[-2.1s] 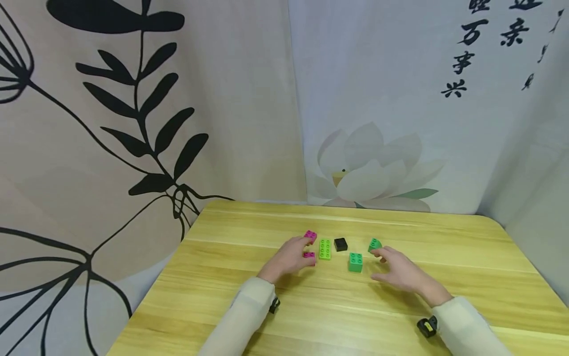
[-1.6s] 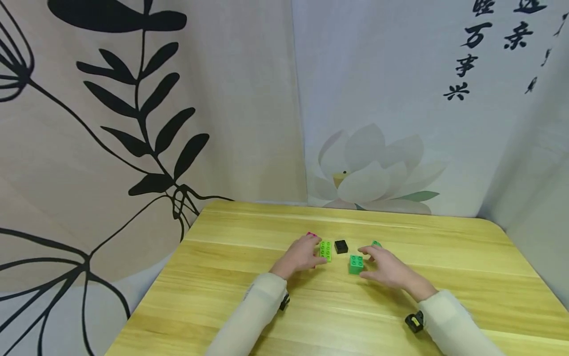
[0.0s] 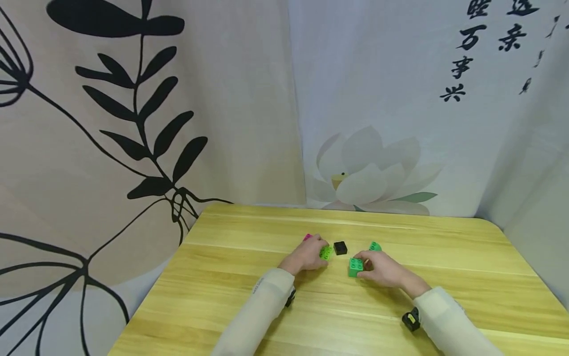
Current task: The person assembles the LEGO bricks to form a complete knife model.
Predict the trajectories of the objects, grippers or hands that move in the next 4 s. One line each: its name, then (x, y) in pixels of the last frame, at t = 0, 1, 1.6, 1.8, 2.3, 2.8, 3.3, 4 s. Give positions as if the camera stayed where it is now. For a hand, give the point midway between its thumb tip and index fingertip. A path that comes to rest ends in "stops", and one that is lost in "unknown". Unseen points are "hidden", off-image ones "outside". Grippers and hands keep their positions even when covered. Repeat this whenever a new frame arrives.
long lime green LEGO brick: (325, 252) (328, 258) (329, 262) (330, 261) (336, 268) (339, 271) (340, 272) (344, 272)
green square LEGO brick: (356, 267) (357, 269) (356, 277) (356, 277) (353, 280) (349, 282) stops
left hand: (323, 255) (322, 259) (326, 264) (325, 264) (331, 270) (334, 272) (336, 273) (340, 272)
right hand: (349, 267) (351, 271) (350, 276) (350, 278) (346, 282) (344, 282) (343, 284) (340, 280)

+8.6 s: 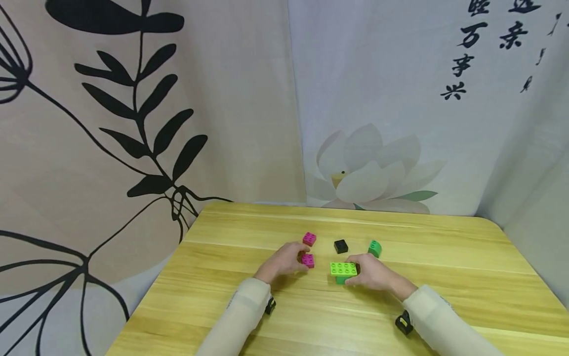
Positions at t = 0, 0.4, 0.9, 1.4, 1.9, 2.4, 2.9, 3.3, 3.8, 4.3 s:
magenta square LEGO brick: (308, 260) (308, 260) (310, 263) (323, 257) (333, 260) (340, 265) stops
left hand: (304, 260) (305, 263) (309, 266) (321, 258) (332, 262) (337, 265) stops

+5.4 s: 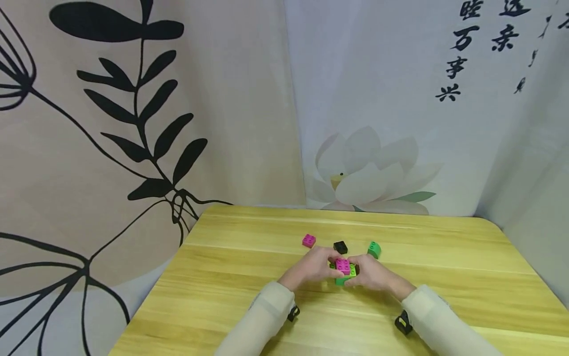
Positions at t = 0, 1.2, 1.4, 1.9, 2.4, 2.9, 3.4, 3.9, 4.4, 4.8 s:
magenta square LEGO brick: (309, 240) (309, 240) (309, 240) (308, 242) (309, 249) (313, 252) (326, 253) (337, 257) (340, 260) (341, 261)
left hand: (339, 270) (310, 252) (304, 242) (303, 243) (305, 251) (310, 253) (323, 253) (336, 260) (340, 264) (340, 264)

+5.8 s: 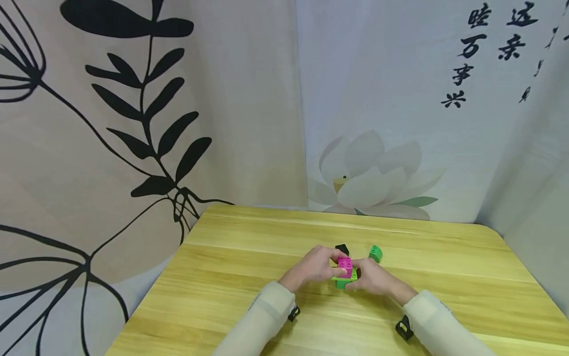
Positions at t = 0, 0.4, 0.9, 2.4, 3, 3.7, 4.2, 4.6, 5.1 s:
left hand: (343, 267) (342, 266) (343, 268) (329, 251) (338, 251) (340, 249) (335, 248) (330, 248) (328, 246)

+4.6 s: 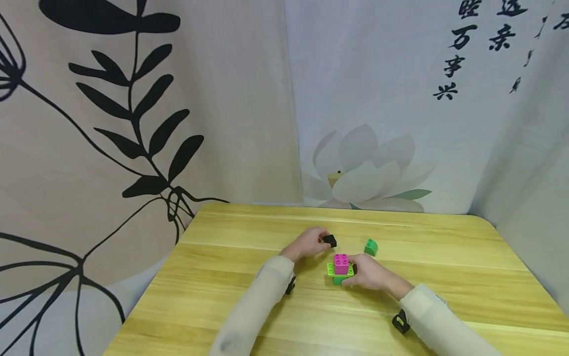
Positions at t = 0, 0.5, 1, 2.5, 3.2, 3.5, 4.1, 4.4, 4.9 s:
black square LEGO brick: (330, 240) (328, 241) (336, 246) (341, 254) stops
left hand: (325, 243) (323, 242) (331, 245) (339, 257) stops

